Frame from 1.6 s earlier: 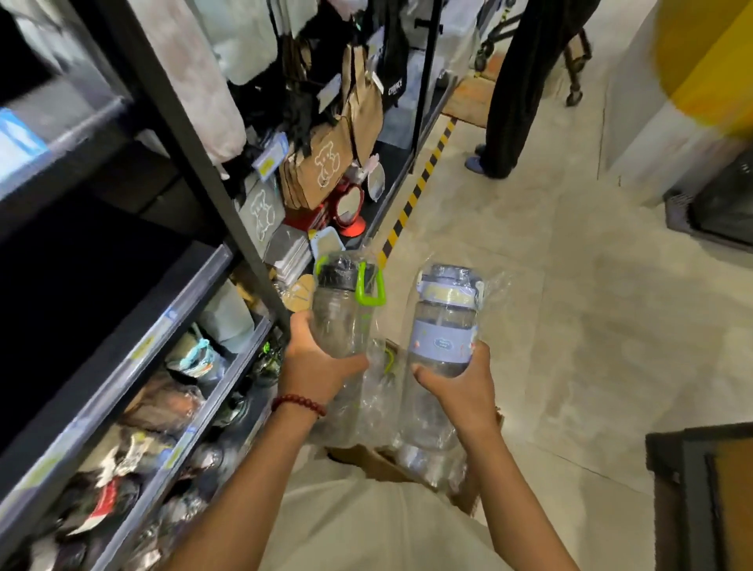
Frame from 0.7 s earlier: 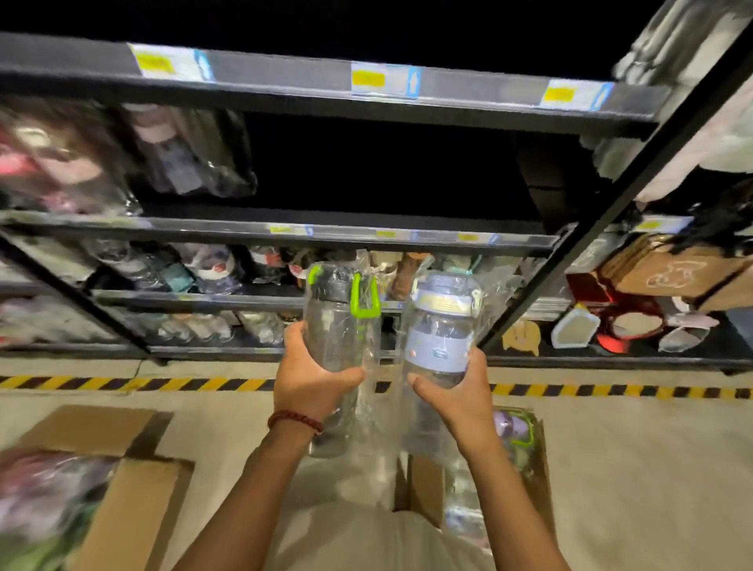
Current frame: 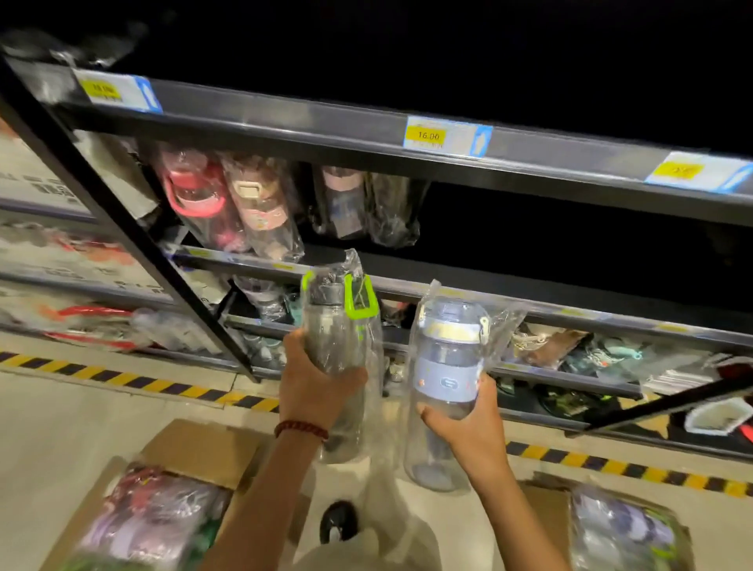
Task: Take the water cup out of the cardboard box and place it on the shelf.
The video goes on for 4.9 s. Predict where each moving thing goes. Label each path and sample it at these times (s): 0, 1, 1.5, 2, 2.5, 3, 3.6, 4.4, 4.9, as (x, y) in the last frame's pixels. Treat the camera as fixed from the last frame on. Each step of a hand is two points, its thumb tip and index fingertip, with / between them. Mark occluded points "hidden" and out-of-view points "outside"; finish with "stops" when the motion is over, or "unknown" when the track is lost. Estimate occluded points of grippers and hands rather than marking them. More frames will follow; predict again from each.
clear bottle with black lid and green handle: (337, 357) (350, 225) (340, 214) (332, 204) (337, 211) (337, 211) (329, 211) (323, 216) (323, 216)
clear bottle with blue lid and blue band: (446, 389) (450, 241) (456, 225) (437, 216) (398, 220) (403, 223) (402, 223) (381, 226) (381, 226)
left hand: (363, 368)/(320, 337) (363, 219)/(312, 209) unknown
right hand: (420, 407)/(459, 375) (439, 246)/(458, 235) (439, 229)/(474, 224) (418, 224)/(453, 217) (383, 250)/(413, 224) (384, 257)/(414, 233) (385, 266)/(411, 234) (390, 284)/(420, 247) (455, 530)/(491, 486)

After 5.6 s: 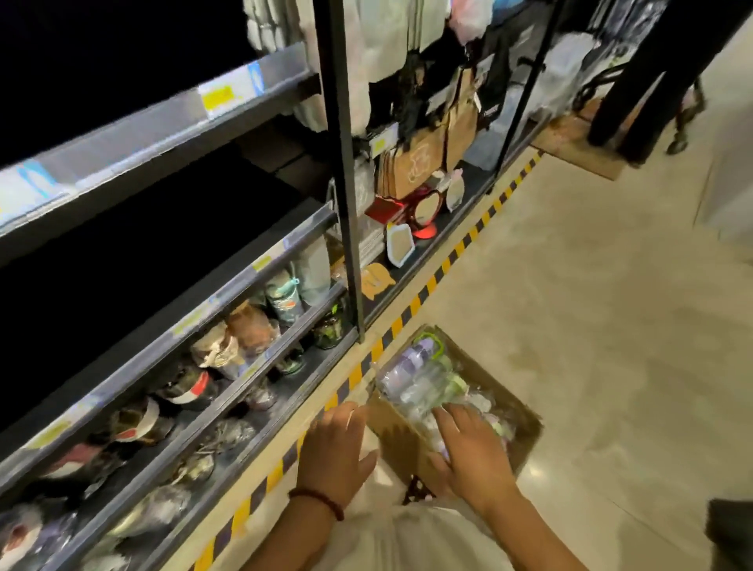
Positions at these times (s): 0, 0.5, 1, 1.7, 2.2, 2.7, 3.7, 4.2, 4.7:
purple DREAM bottle with green handle: (404, 370) (404, 370) (404, 370) (406, 375) (412, 382) (424, 335) (376, 318) (260, 402) (82, 530)
clear bottle with olive lid: (421, 386) (421, 386) (421, 386) (426, 385) (437, 394) (466, 367) (476, 296) (388, 343) (218, 444)
left hand: (377, 478)/(365, 429) (447, 349)/(438, 323) (420, 365)/(414, 348) (422, 369)/(415, 353) (428, 380)/(423, 358) (449, 327)/(430, 307) (417, 303)/(364, 282) (292, 381)/(221, 381) (64, 534)/outside
right hand: (432, 484)/(438, 433) (480, 382)/(491, 364) (442, 379)/(455, 371) (426, 374)/(434, 378) (433, 380)/(444, 384) (460, 353)/(475, 352) (469, 297)/(471, 272) (374, 348)/(373, 310) (187, 467)/(192, 414)

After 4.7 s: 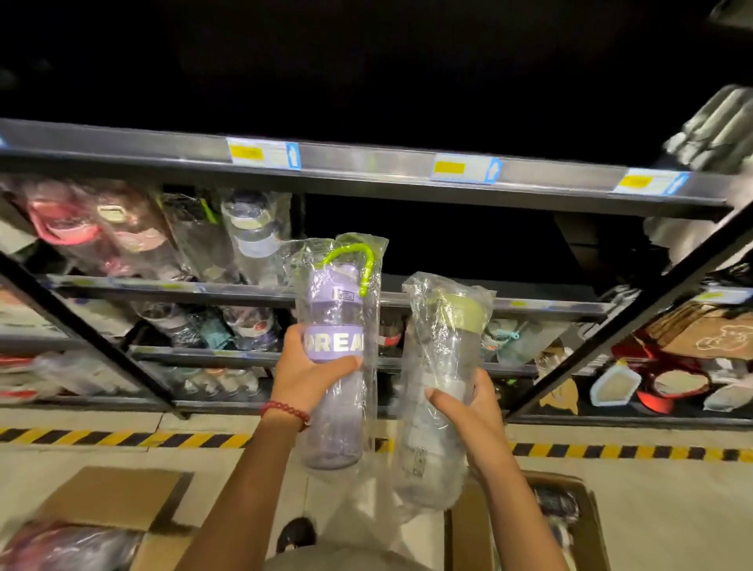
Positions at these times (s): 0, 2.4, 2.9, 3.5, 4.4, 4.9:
purple DREAM bottle with green handle: (334, 363) (344, 233) (348, 233) (337, 214) (338, 233) (338, 233)
clear bottle with olive lid: (440, 398) (401, 227) (403, 228) (392, 213) (385, 229) (385, 229)
left hand: (364, 361)/(325, 323) (369, 244)/(351, 246) (367, 263)/(348, 266) (355, 251)/(318, 222) (358, 283)/(339, 253) (340, 476)/(355, 422)
right hand: (422, 392)/(444, 363) (378, 246)/(400, 234) (385, 272)/(398, 273) (372, 248)/(402, 228) (390, 286)/(406, 264) (386, 480)/(407, 444)

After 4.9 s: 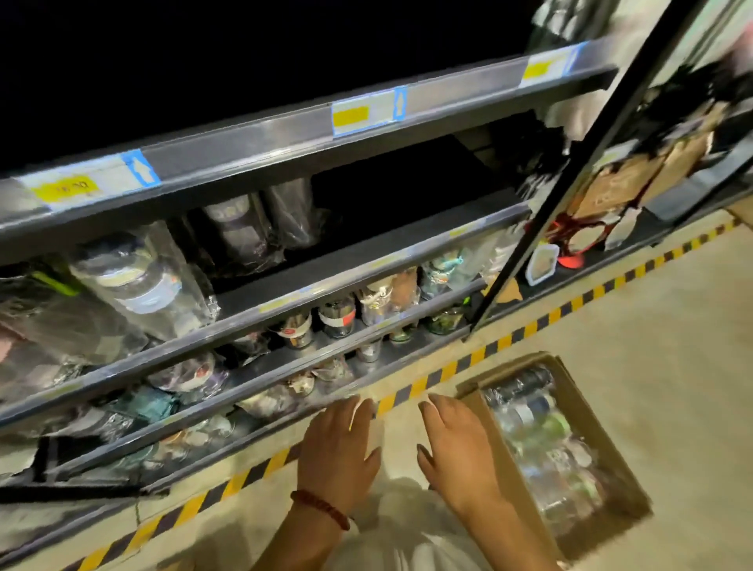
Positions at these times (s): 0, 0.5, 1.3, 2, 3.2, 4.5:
green bottle with pink side handle: (541, 436) (541, 436) (541, 436) (541, 436) (550, 432) (565, 226)
green MAKE bottle with pink latch: (571, 497) (571, 497) (571, 497) (571, 497) (587, 490) (669, 261)
left hand: (376, 492)/(363, 431) (534, 422)/(532, 376) (617, 411)/(611, 384) (551, 450)/(544, 422) (566, 442)/(555, 416) (616, 218)/(547, 189)
right hand: (420, 469)/(424, 424) (552, 475)/(552, 441) (628, 461)/(637, 452) (568, 486)/(582, 495) (583, 474)/(602, 488) (659, 259)/(666, 224)

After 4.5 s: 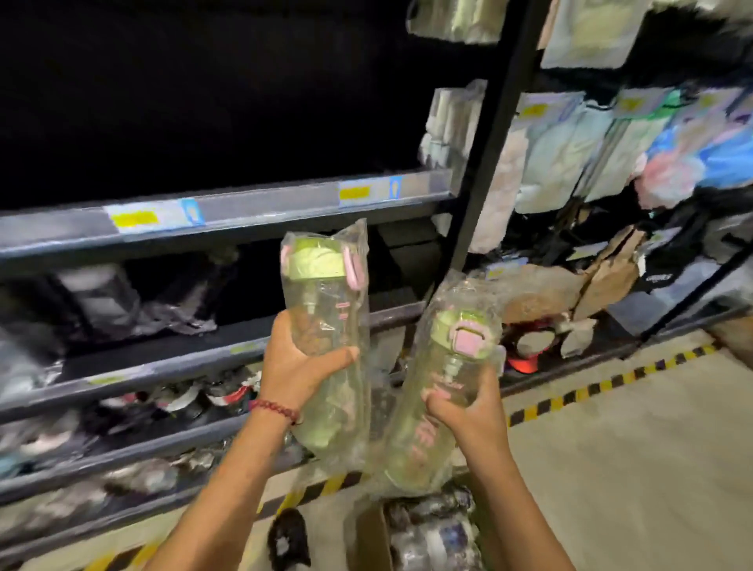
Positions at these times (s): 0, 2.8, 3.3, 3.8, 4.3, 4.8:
green bottle with pink side handle: (326, 347) (267, 272) (270, 265) (273, 259) (276, 249) (276, 249)
green MAKE bottle with pink latch: (438, 400) (321, 265) (326, 250) (317, 253) (300, 264) (300, 264)
left hand: (363, 349)/(316, 307) (287, 298)/(269, 312) unknown
right hand: (423, 397)/(450, 357) (304, 287)/(320, 273) (312, 278)/(330, 259) (304, 274)/(329, 249) (199, 310)/(218, 304) (153, 291)/(206, 286)

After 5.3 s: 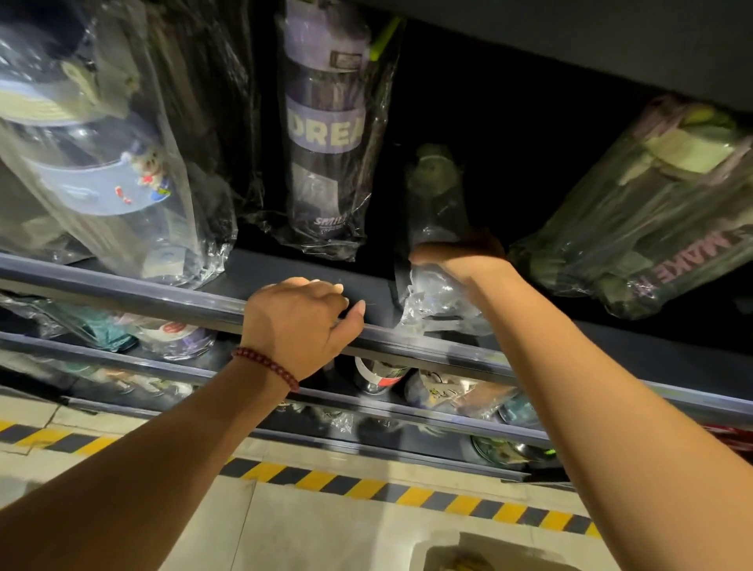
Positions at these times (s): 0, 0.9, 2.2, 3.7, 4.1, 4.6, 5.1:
clear bottle with olive lid: (438, 235) (472, 189) (466, 144) (453, 134) (443, 150) stops
green bottle with pink side handle: (624, 206) (624, 206) (624, 206) (624, 206) (624, 206) (634, 206) (616, 192)
left hand: (360, 297)/(335, 319) (361, 293)/(331, 319) (359, 294)/(331, 322) (356, 291)/(327, 323) (357, 294)/(329, 323) (355, 300)/(331, 308) (355, 295)/(332, 304)
right hand: (418, 241)/(434, 244) (411, 270)/(434, 262) (394, 220)/(475, 193) (392, 228)/(451, 198) (491, 259)/(522, 254) (595, 250)/(608, 260) (548, 234)/(617, 235)

